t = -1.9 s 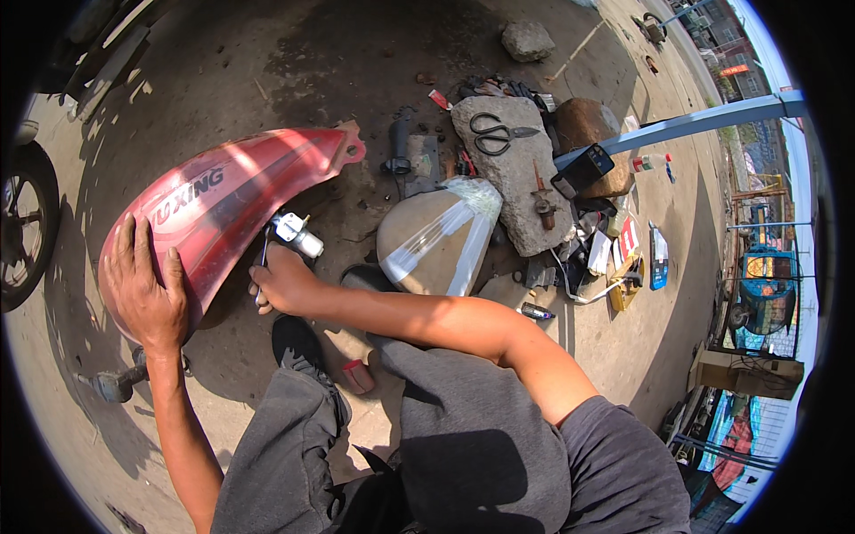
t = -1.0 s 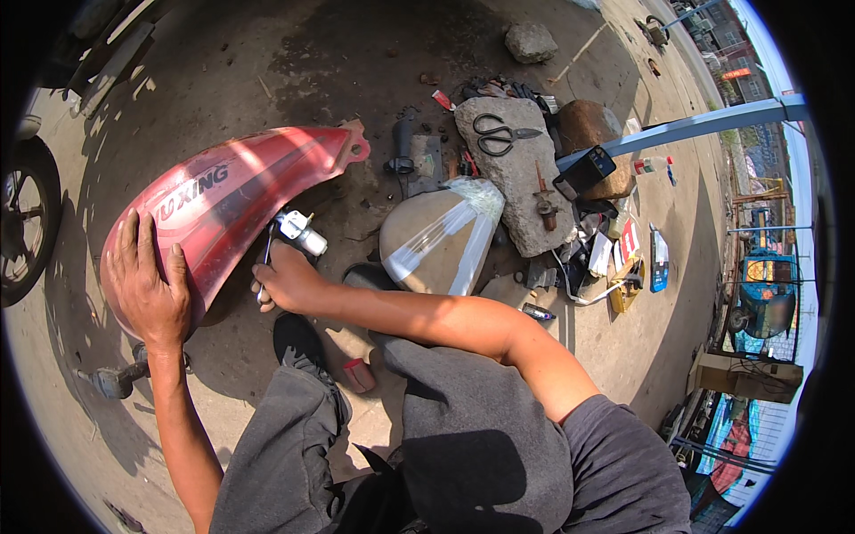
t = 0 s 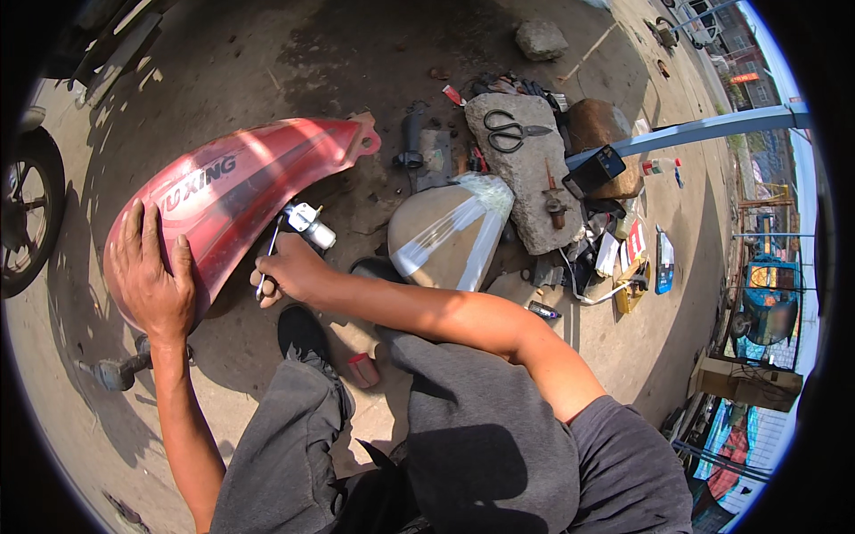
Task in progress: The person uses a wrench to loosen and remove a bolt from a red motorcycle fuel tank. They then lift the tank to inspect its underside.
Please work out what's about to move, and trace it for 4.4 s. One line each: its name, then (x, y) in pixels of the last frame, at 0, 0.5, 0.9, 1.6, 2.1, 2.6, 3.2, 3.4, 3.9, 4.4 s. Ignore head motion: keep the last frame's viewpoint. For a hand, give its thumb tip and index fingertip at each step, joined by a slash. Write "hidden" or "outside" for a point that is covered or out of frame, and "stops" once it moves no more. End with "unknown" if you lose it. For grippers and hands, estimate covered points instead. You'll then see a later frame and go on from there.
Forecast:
red motorcycle fuel tank: (223, 200) (212, 206) (218, 202) (237, 190) (226, 187) (235, 188) (227, 189) (225, 189) (228, 193) hidden

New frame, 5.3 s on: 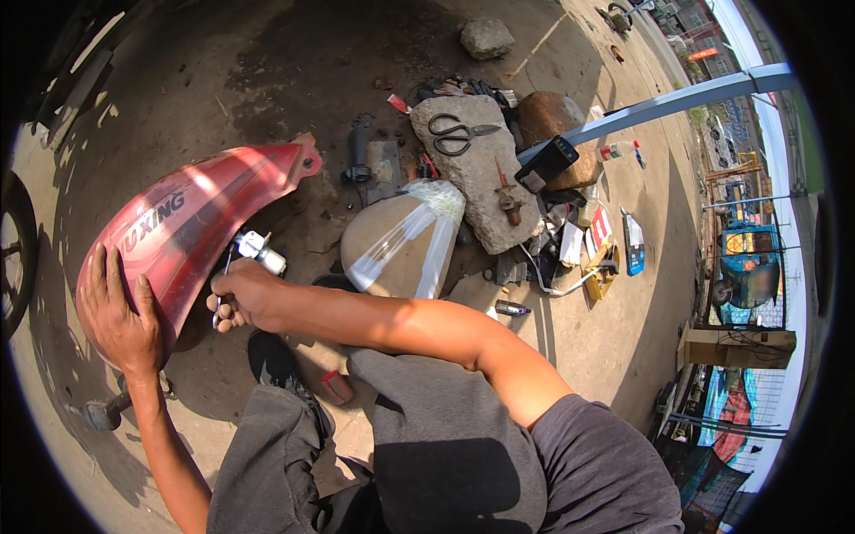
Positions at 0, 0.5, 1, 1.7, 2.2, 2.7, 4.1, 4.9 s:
small silver wrench: (223, 280) (224, 282) (228, 278) (224, 279) (338, 256) hidden hidden hidden
right hand: (214, 286)/(212, 294) (214, 288)/(215, 296) (221, 289)/(220, 288) (216, 283)/(215, 294) (319, 232)/(340, 267) (549, 189)/(539, 199) (540, 156)/(573, 177) (540, 154)/(575, 173)

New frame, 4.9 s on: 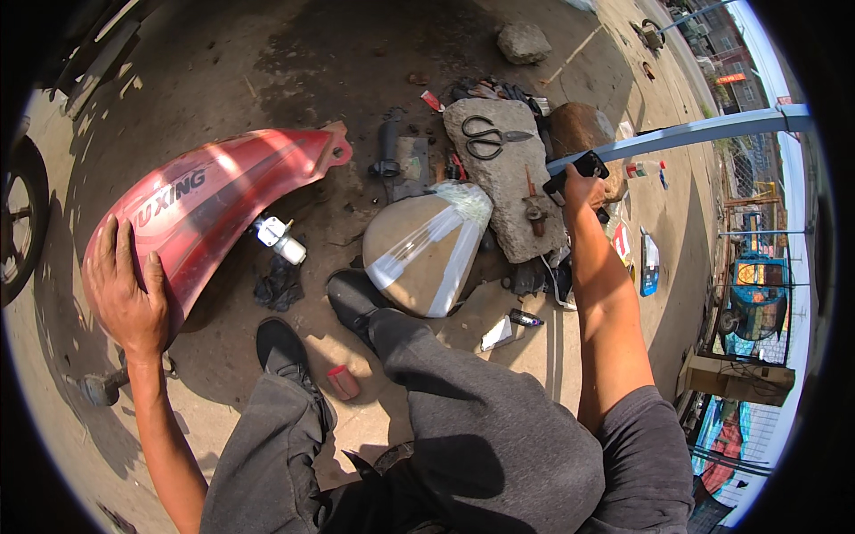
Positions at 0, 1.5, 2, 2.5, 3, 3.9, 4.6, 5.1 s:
red motorcycle fuel tank: (202, 208) (172, 232) (172, 232) (171, 232) (173, 231) hidden (173, 231) (171, 232)
right hand: (567, 166)/(600, 188) (250, 260)/(249, 272) (247, 251)/(242, 262) (242, 257)/(233, 272) (241, 267)/(237, 280) (240, 258)/(233, 271) (246, 262)/(241, 271) (247, 259)/(246, 271)

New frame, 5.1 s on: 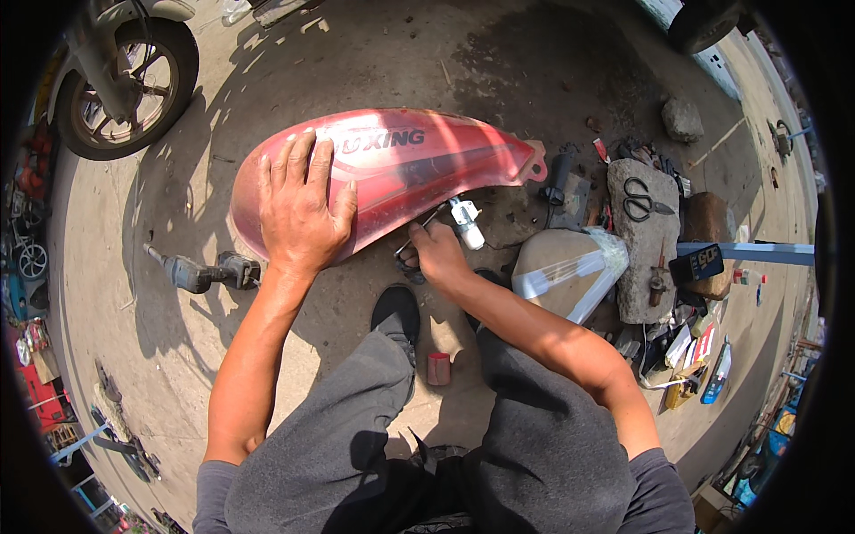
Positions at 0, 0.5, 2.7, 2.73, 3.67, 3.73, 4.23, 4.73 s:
small silver wrench: (421, 228) (417, 233) (499, 195) (500, 196) (494, 193) (494, 193) (480, 198) (495, 197)
right hand: (413, 225)/(405, 235) (416, 224)/(397, 237) (522, 189)/(516, 193) (521, 190)/(515, 193) (515, 188)/(507, 191) (514, 188)/(506, 190) (489, 190)/(481, 190) (517, 190)/(508, 193)

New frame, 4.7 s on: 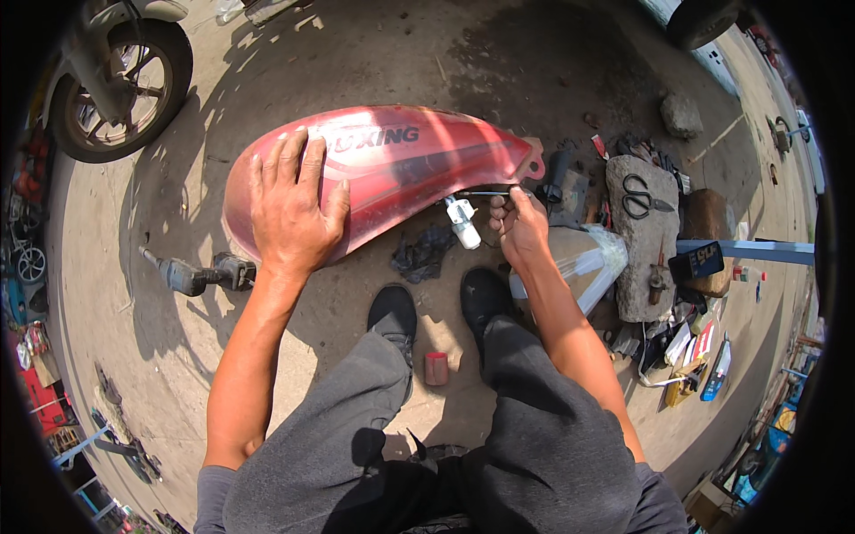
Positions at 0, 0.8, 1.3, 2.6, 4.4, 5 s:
right hand: (515, 187)/(505, 190) (510, 187)/(501, 190) (503, 190)/(496, 186) (500, 189)/(491, 189) (509, 190)/(500, 187) (492, 191)/(484, 189)

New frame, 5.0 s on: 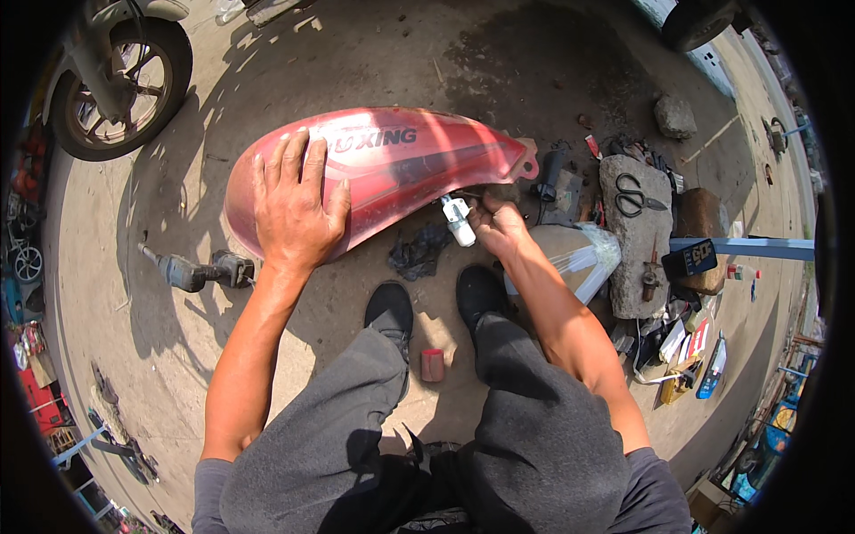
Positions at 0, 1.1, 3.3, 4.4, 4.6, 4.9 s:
small silver wrench: (472, 196) (488, 193) (484, 191) (492, 194) stops
right hand: (486, 190)/(479, 189) (512, 190)/(508, 185) (497, 190)/(491, 184) (516, 189)/(510, 186) (518, 188)/(513, 185) (523, 190)/(518, 188)

